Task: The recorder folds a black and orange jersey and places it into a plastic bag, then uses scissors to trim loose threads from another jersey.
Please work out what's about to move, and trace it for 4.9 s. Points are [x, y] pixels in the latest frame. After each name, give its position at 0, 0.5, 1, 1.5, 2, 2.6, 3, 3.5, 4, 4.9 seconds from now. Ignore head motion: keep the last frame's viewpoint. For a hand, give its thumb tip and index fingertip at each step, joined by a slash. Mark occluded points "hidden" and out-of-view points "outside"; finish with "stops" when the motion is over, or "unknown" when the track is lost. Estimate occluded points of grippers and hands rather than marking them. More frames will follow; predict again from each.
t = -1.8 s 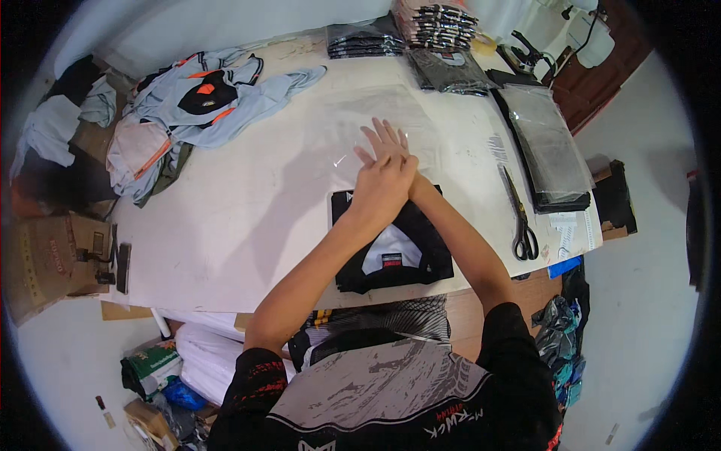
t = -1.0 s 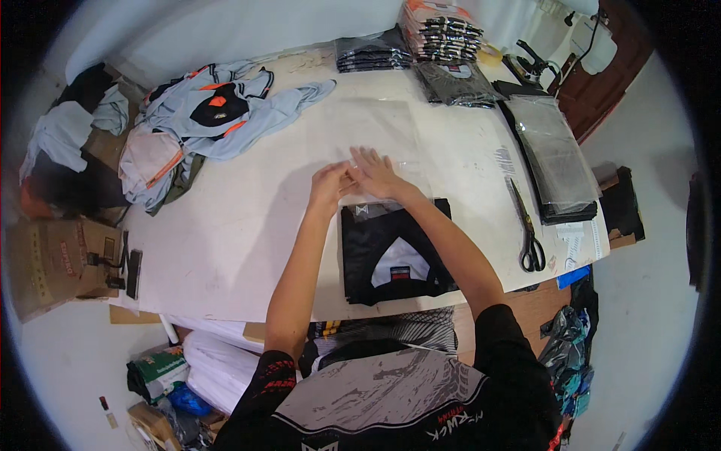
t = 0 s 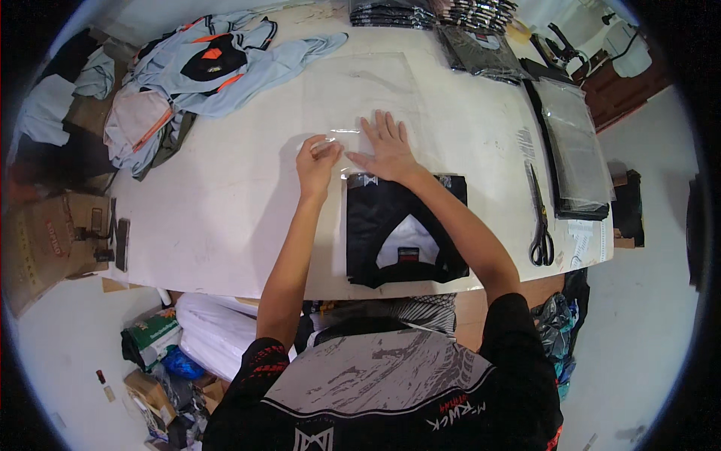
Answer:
folded black jersey with BFP print: [404, 230] [404, 230] [404, 230] [404, 230] [404, 230] [404, 230] [406, 232] [400, 227] [405, 257] [396, 246]
clear plastic bag: [360, 115] [363, 126] [387, 122] [400, 121] [407, 125] [402, 132] [404, 138] [387, 141] [406, 177] [409, 172]
left hand: [336, 144]/[324, 137] [335, 164]/[329, 158] [349, 156]/[344, 143] [355, 153]/[347, 139] [360, 156]/[350, 140] [361, 165]/[352, 145] [361, 175]/[354, 154] [354, 195]/[345, 174] [352, 210]/[344, 213] [346, 188]/[342, 191]
right hand: [351, 155]/[365, 118] [376, 191]/[385, 159] [453, 185]/[465, 173] [462, 182]/[467, 172] [468, 184]/[469, 179] [469, 205]/[471, 198] [449, 167]/[452, 167] [450, 195]/[447, 185] [461, 222]/[460, 213] [455, 223]/[456, 213]

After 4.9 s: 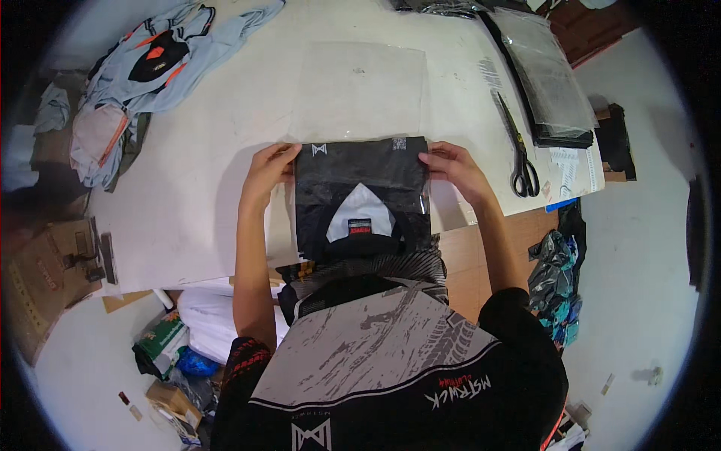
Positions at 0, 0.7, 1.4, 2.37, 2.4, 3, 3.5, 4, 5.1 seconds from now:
folded black jersey with BFP print: [362, 196] [356, 175] [358, 186] [352, 190] [352, 190] [361, 191] [355, 184] [365, 184] [365, 193]
clear plastic bag: [363, 118] [344, 109] [285, 140] [288, 149] [287, 149] [292, 153] [304, 147] [325, 127] [347, 128]
left hand: [300, 147]/[299, 152] [299, 161]/[297, 150] [344, 131]/[344, 121] [364, 116]/[364, 109] [365, 116]/[364, 109] [367, 118]/[366, 110] [268, 161]/[252, 152] [298, 171]/[297, 167] [291, 153]/[297, 161]
right hand: [422, 162]/[422, 153] [413, 143]/[415, 129] [402, 169]/[394, 155] [389, 144]/[392, 141] [390, 145]/[393, 142] [421, 157]/[426, 149] [357, 102]/[367, 95] [385, 120]/[383, 112] [410, 137]/[411, 135]

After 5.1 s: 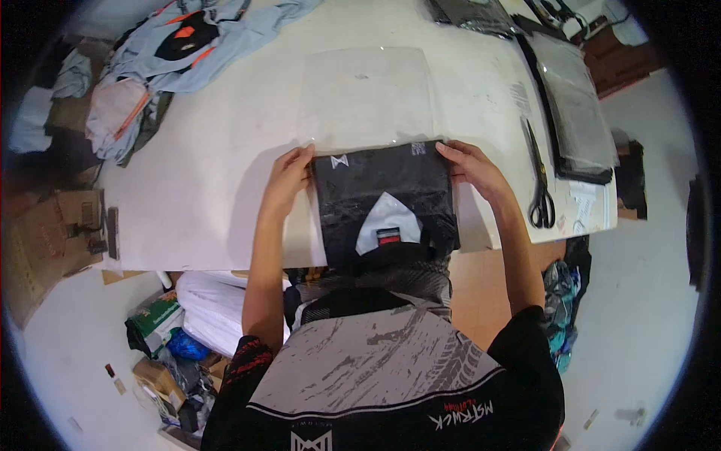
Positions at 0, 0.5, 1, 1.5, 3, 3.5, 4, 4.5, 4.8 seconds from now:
folded black jersey with BFP print: [385, 204] [387, 208] [380, 188] [380, 187] [354, 105] stops
clear plastic bag: [375, 135] [364, 138] [379, 134] [380, 136] [359, 144] [360, 153] [361, 148] [359, 148] [356, 151]
left hand: [314, 152]/[319, 160] [308, 166]/[316, 171] [312, 192]/[311, 174] [315, 196]/[329, 169] [313, 242]/[320, 221] [337, 114]/[327, 89] [355, 101]/[343, 70] [293, 165]/[304, 146] [302, 172]/[312, 152]
right hand: [437, 153]/[437, 151] [432, 153]/[426, 140] [445, 192]/[454, 161] [441, 202]/[433, 176] [434, 226]/[428, 200] [362, 108]/[372, 80] [359, 92]/[364, 66] [430, 154]/[425, 127] [426, 160]/[415, 145]

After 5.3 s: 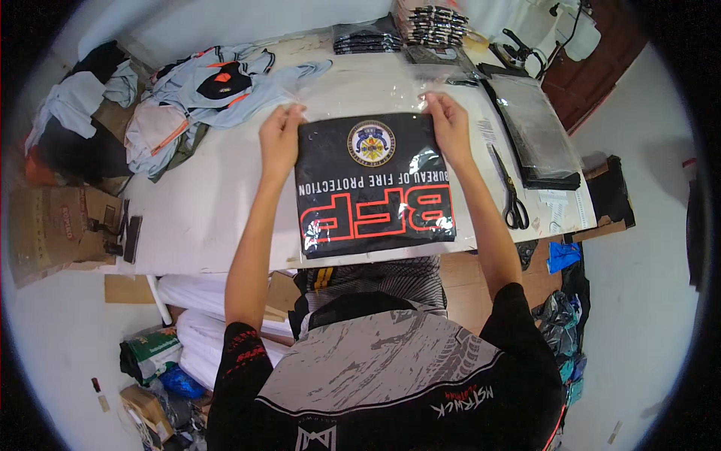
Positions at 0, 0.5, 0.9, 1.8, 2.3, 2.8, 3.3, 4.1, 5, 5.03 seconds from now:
folded black jersey with BFP print: [373, 186] [373, 217] [368, 209] [373, 213] [373, 216] [373, 213] [374, 217] [370, 231] [369, 225] [369, 224]
clear plastic bag: [371, 161] [369, 185] [366, 181] [371, 184] [369, 186] [371, 189] [370, 191] [369, 202] stops
left hand: [298, 111]/[304, 115] [319, 161]/[309, 152] [365, 192]/[353, 169] [364, 190]/[346, 167] [369, 203]/[365, 180] [342, 186]/[336, 169] [321, 170]/[320, 172] [319, 178]/[320, 178] stops
right hand: [429, 99]/[419, 102] [412, 155]/[416, 146] [373, 189]/[383, 164] [382, 189]/[393, 165] [377, 199]/[382, 175] [394, 190]/[404, 163] [416, 159]/[414, 160] [414, 174]/[412, 172] stops

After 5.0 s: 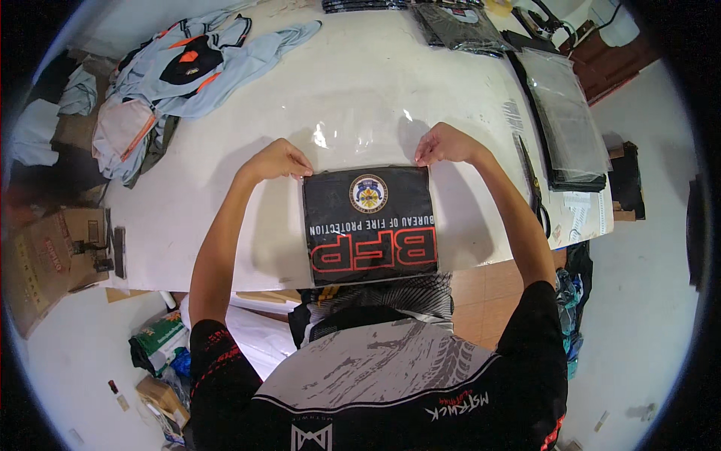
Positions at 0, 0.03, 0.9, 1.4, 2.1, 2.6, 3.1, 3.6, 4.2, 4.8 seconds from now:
clear plastic bag: [367, 192] [367, 191] [369, 206] [369, 209] [369, 211] [371, 214] [368, 214] stops
left hand: [307, 176]/[307, 175] [306, 175]/[306, 174] [290, 177]/[306, 162] [305, 190]/[306, 185] [310, 214]/[309, 204] [311, 215]/[309, 203] [308, 225]/[305, 217] [312, 228]/[304, 224] [327, 198]/[316, 181] [361, 208]/[352, 178]
right hand: [422, 165]/[418, 160] [421, 164]/[418, 159] [430, 165]/[418, 150] [442, 169]/[435, 182] [438, 200]/[436, 215] [439, 207]/[439, 222] [440, 210]/[439, 224] [438, 214]/[440, 222] [404, 190]/[411, 159] [371, 206]/[373, 173]

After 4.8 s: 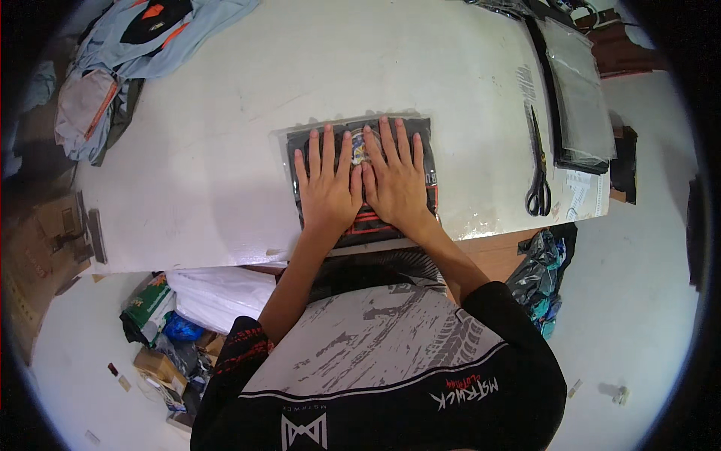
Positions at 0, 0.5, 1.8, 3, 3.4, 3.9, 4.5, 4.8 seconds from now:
folded black jersey with BFP print: [362, 182] [365, 179] [366, 175] [417, 148] [386, 143] [373, 135] [376, 137] [374, 154]
clear plastic bag: [362, 179] [366, 177] [366, 172] [417, 148] [386, 143] [373, 135] [376, 137] [374, 154]
left hand: [357, 168]/[347, 134] [355, 164]/[341, 129] [286, 154]/[267, 143] [295, 153]/[288, 135] [372, 146]/[355, 117] [371, 138]/[350, 95] [320, 175]/[296, 153] [312, 169]/[289, 151]
right hand: [369, 166]/[372, 130] [389, 151]/[399, 115] [437, 127]/[447, 115] [321, 157]/[320, 133] [388, 112]/[386, 85] [380, 111]/[398, 81] [449, 134]/[459, 127] [427, 148]/[433, 144]

